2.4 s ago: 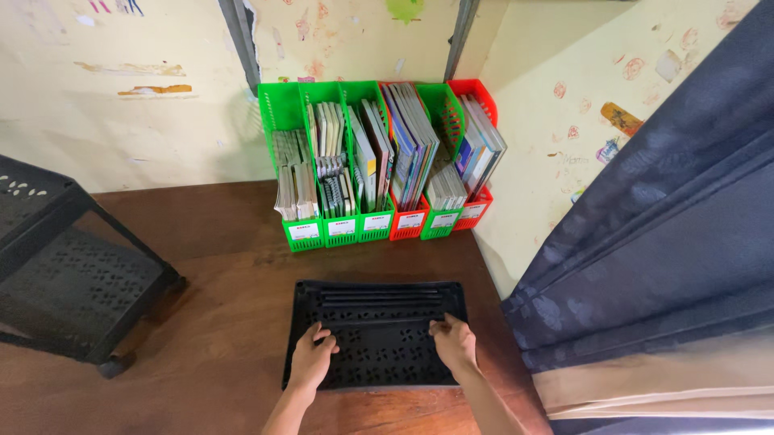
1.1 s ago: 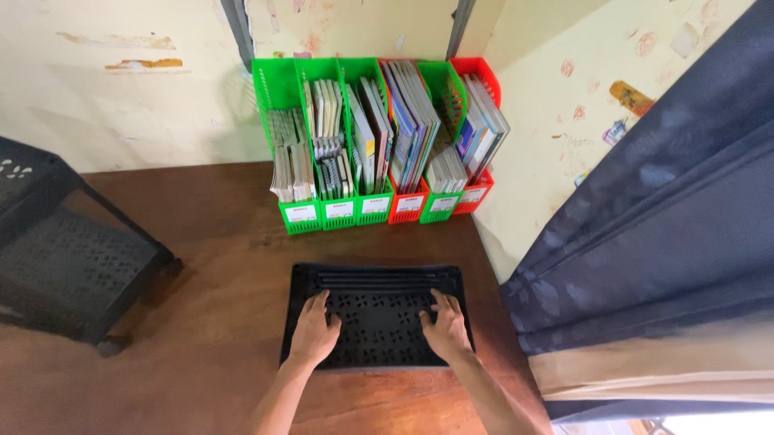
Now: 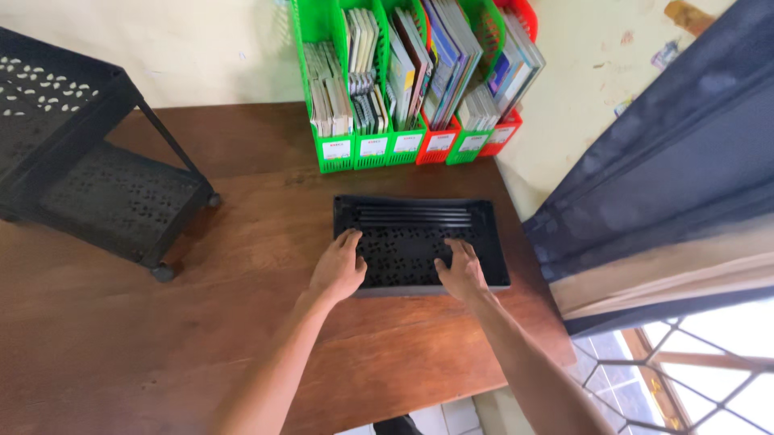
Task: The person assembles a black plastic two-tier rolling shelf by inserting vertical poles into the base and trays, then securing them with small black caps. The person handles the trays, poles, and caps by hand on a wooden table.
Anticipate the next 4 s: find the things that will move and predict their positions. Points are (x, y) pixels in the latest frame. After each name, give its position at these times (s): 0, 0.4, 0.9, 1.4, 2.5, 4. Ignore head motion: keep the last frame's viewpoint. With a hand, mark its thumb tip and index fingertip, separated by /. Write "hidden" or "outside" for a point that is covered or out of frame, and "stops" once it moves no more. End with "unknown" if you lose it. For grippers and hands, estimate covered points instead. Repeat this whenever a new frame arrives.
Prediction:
black two-tier rolling shelf: (85, 157) (85, 157) (85, 157) (54, 153) (99, 171) (74, 170)
left hand: (360, 257)/(358, 231) (319, 242)/(319, 209) (127, 193)/(97, 147) (53, 202)/(43, 167) outside outside
right hand: (437, 259)/(448, 237) (370, 231)/(376, 207) (172, 198)/(157, 153) (84, 179)/(65, 144) outside outside

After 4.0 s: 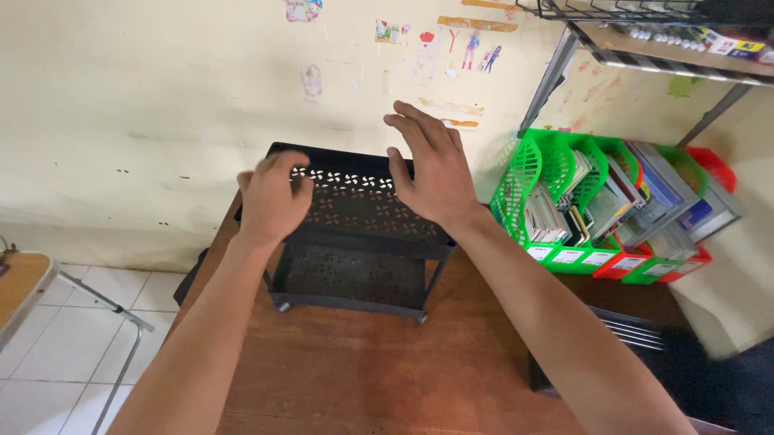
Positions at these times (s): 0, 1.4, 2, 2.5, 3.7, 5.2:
black two-tier rolling shelf: (354, 230) (344, 225) (338, 226) (336, 222) (335, 257) (331, 267)
left hand: (304, 181)/(303, 163) (360, 224)/(354, 220) (392, 253)/(383, 245) (403, 247)/(389, 239) (440, 288)/(424, 284) (428, 338)/(420, 315)
right hand: (397, 156)/(390, 121) (391, 226)/(393, 226) (395, 273)/(402, 259) (396, 264)/(414, 257) (434, 285)/(457, 267) (414, 334)/(407, 305)

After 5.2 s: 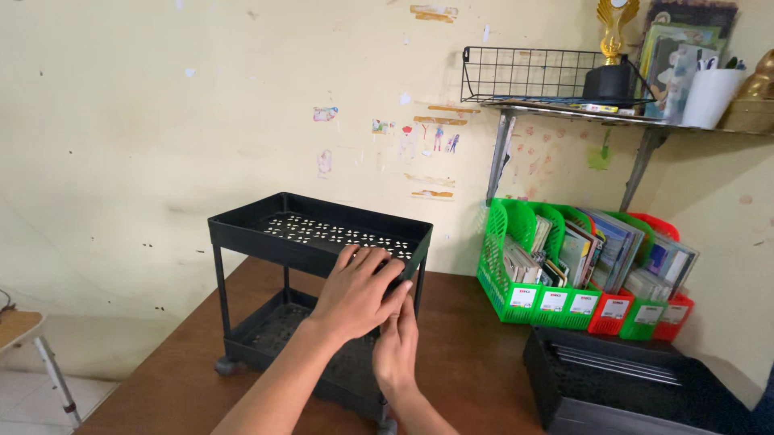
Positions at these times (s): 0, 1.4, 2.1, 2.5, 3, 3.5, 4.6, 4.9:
black two-tier rolling shelf: (318, 296) (322, 283) (312, 291) (315, 285) (320, 289) (355, 302) stops
left hand: (406, 280)/(399, 262) (404, 273)/(381, 281) (408, 267)/(385, 277) (404, 263)/(382, 275) (399, 268)/(385, 274) (359, 282)/(346, 292) (403, 277)/(376, 297) (403, 275)/(377, 298)
right hand: (395, 298)/(388, 282) (401, 295)/(370, 317) (407, 283)/(393, 322) (388, 292)/(368, 314) (383, 317)/(364, 339) (341, 357)/(343, 356) (390, 325)/(381, 349) (383, 324)/(364, 336)

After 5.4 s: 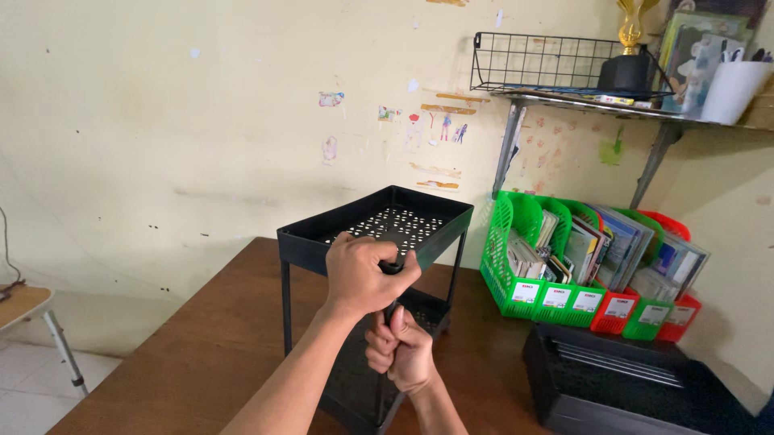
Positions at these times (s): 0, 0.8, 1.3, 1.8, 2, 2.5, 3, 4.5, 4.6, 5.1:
black two-tier rolling shelf: (371, 290) (369, 285) (371, 287) (375, 289) (381, 290) (383, 286) (386, 286) (357, 272) (351, 274) (348, 271)
left hand: (412, 256)/(383, 277) (412, 253)/(387, 276) (411, 250)/(384, 271) (409, 249)/(384, 271) (411, 260)/(390, 278) (395, 261)/(396, 261) (412, 269)/(397, 273) (346, 271)/(350, 216) (381, 283)/(390, 227) (437, 271)/(427, 252)
right hand: (405, 307)/(393, 339) (408, 300)/(387, 325) (410, 299)/(393, 330) (411, 301)/(394, 331) (411, 301)/(392, 330) (406, 327)/(375, 351) (400, 357)/(376, 362) (440, 262)/(442, 245) (429, 266)/(432, 242) (427, 301)/(438, 278)

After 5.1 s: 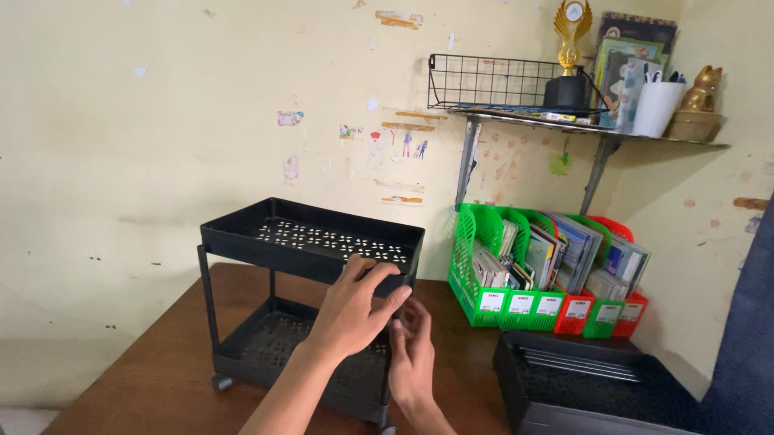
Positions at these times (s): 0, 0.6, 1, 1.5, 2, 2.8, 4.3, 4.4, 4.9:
black two-tier rolling shelf: (311, 300) (309, 305) (316, 309) (310, 308) (316, 314) (311, 316) (297, 318) (302, 317) (305, 323)
left hand: (402, 293)/(391, 274) (386, 294)/(369, 298) (387, 298)/(368, 305) (390, 287)/(369, 302) (389, 296)/(366, 308) stops
right hand: (394, 324)/(404, 299) (372, 317)/(353, 335) (380, 320)/(370, 354) (375, 327)/(352, 335) (376, 322)/(368, 358) (375, 334)/(363, 378) (373, 342)/(347, 352) (374, 340)/(350, 362) (390, 335)/(369, 364)

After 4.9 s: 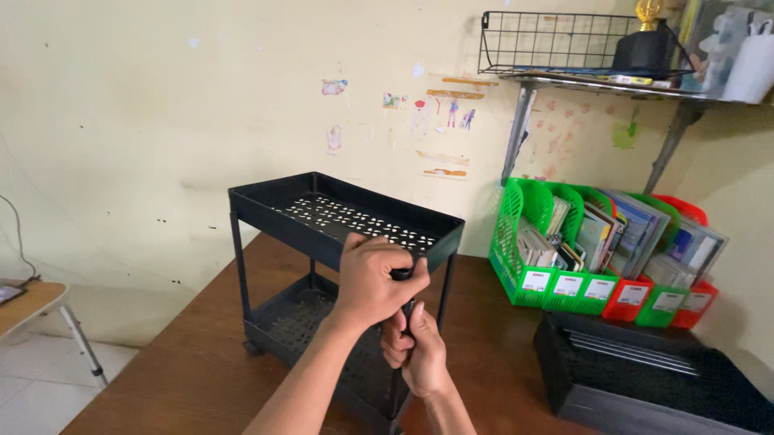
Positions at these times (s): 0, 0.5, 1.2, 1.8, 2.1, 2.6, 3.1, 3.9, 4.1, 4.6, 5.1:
black two-tier rolling shelf: (342, 284) (345, 282) (343, 283) (339, 282) (359, 283) (371, 284) (376, 276) (369, 280) (371, 280) (371, 277) (366, 283)
left hand: (425, 262)/(403, 279) (419, 268)/(403, 287) (421, 282)/(405, 285) (411, 300)/(397, 283) (378, 305)/(367, 288) (315, 281)/(317, 246) (406, 291)/(405, 257) (430, 273)/(407, 281) (428, 264)/(406, 275) (429, 261)/(407, 276) (407, 240)/(388, 255)
right hand: (424, 302)/(403, 328) (429, 301)/(407, 329) (431, 305)/(403, 329) (459, 280)/(467, 269) (448, 269)/(442, 266) (439, 301)/(422, 312) (426, 308)/(410, 315) (424, 301)/(406, 324) (426, 300)/(412, 328) (419, 298)/(398, 305) (433, 293)/(422, 324)

